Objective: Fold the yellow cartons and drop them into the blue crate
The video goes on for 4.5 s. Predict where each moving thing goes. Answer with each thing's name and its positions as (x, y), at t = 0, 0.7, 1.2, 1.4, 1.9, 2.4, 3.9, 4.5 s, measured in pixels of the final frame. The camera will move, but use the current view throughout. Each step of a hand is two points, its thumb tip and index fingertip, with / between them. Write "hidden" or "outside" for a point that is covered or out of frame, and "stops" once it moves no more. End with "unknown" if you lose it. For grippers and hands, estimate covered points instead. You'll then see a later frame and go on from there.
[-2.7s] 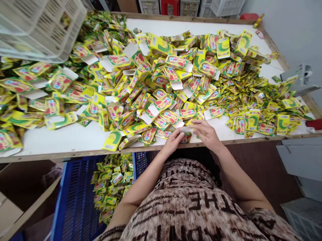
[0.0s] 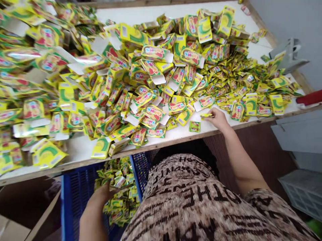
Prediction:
yellow carton: (185, 116) (188, 112) (185, 128) (184, 128) (181, 128) (180, 128) (185, 128) (181, 125)
bunch of small yellow-green sachets: (207, 115) (196, 126) (196, 112) (190, 115) (182, 119) hidden hidden hidden
left hand: (122, 180)/(117, 181) (186, 121)/(184, 108) (190, 128)/(187, 121) (187, 128)/(185, 122) (185, 130)/(185, 122) (180, 127)/(183, 121) (183, 131)/(185, 126) (182, 126)/(182, 117)
right hand: (203, 117)/(210, 114) (195, 130)/(195, 125) (193, 116)/(194, 111) (191, 119)/(190, 120) (184, 121)/(182, 121) (186, 123)/(186, 120) (188, 129)/(185, 127) (247, 66)/(245, 65)

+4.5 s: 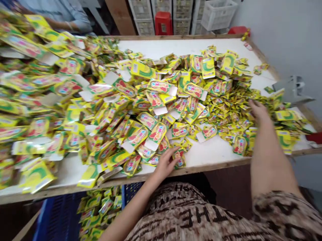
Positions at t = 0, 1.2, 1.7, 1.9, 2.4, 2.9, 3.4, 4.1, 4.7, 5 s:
yellow carton: (179, 158) (162, 165) (117, 209) hidden hidden hidden hidden hidden hidden hidden
yellow carton: (208, 133) (208, 133) (208, 133) (208, 133) (208, 133) (208, 133) (208, 133) (158, 150) (173, 154) (175, 158)
bunch of small yellow-green sachets: hidden hidden hidden hidden (213, 141) (177, 159) (191, 140) (172, 163) (182, 151) (175, 155)
left hand: (180, 159)/(181, 148) (161, 163)/(159, 153) (115, 208)/(120, 188) unknown
right hand: (250, 101)/(248, 99) (225, 103)/(235, 101) (190, 150)/(189, 128) (201, 148)/(201, 138) (204, 142)/(209, 139) (177, 164)/(177, 162) (189, 140)/(191, 134) (175, 166)/(171, 164) (183, 156)/(183, 150) (176, 161)/(172, 157)

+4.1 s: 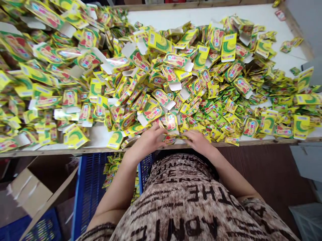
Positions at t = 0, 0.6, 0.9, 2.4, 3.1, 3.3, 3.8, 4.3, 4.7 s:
yellow carton: (171, 124) (183, 131) (184, 134) (185, 135) stops
bunch of small yellow-green sachets: (184, 135) (195, 122) (188, 126) hidden hidden hidden hidden hidden hidden
left hand: (166, 142)/(168, 133) (189, 134)/(186, 121) (189, 136)/(184, 125) (187, 137)/(188, 131) (186, 135)/(188, 133) (183, 133)/(183, 127) (185, 132)/(184, 129) stops
right hand: (186, 138)/(183, 136) (196, 126)/(196, 121) (189, 131)/(185, 127) (192, 131)/(189, 133) (191, 134)/(189, 133) (188, 132)/(186, 129) (185, 130)/(185, 130) stops

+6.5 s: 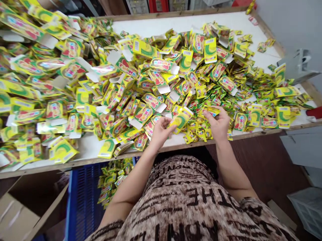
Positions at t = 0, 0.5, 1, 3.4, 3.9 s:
yellow carton: (181, 118) (185, 130) (186, 135) (181, 139) (180, 136)
bunch of small yellow-green sachets: (211, 111) (201, 116) (188, 127) hidden hidden
left hand: (176, 126)/(171, 122) (186, 139)/(182, 128) (187, 139)/(183, 131) (178, 131)/(181, 126) (180, 130)/(180, 128)
right hand: (203, 113)/(208, 108) (194, 117)/(198, 112) (191, 131)/(185, 128) unknown

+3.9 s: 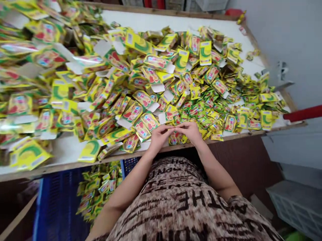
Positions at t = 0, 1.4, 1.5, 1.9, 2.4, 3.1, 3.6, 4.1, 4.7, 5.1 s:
yellow carton: (175, 137) (174, 137) (166, 143) hidden hidden hidden hidden hidden hidden hidden
yellow carton: (150, 122) (150, 122) (150, 122) (150, 122) (150, 126) (175, 134) (168, 134) (166, 138) (164, 141) (172, 137)
bunch of small yellow-green sachets: hidden (214, 131) (211, 133) (210, 122) (201, 123) (179, 126) hidden hidden hidden hidden
left hand: (174, 130)/(174, 128) (175, 137)/(178, 130) (167, 142)/(170, 136) (124, 181)/(126, 176) (150, 125)/(160, 122) (177, 139)/(173, 132) (174, 139)/(172, 134) unknown
right hand: (173, 130)/(175, 129) (211, 132)/(210, 128) (209, 134)/(209, 133) (210, 126)/(208, 123) (205, 127)/(202, 127) (178, 127)/(176, 125) (172, 130)/(172, 130) (173, 130)/(171, 131) (167, 139)/(167, 139) (174, 129)/(170, 129)

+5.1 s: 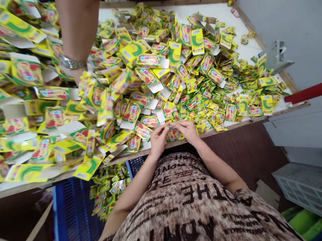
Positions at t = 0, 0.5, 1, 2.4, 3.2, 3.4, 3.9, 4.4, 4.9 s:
yellow carton: (173, 133) (172, 135) (170, 142) hidden hidden hidden hidden hidden hidden
yellow carton: hidden hidden hidden (175, 101) (175, 101) (175, 101) (175, 101) (172, 102) (178, 117)
bunch of small yellow-green sachets: hidden hidden hidden hidden (201, 123) (199, 125) (182, 128) (183, 130) (200, 112)
left hand: (169, 127)/(169, 124) (171, 129)/(171, 129) (173, 135)/(173, 128) unknown
right hand: (174, 125)/(170, 125) (171, 130)/(172, 129) (174, 131)/(171, 131) (188, 116)/(185, 111) (197, 124)/(198, 124) (197, 124)/(200, 125) (181, 131)/(185, 130) (181, 134)/(182, 132) (196, 118)/(196, 112)

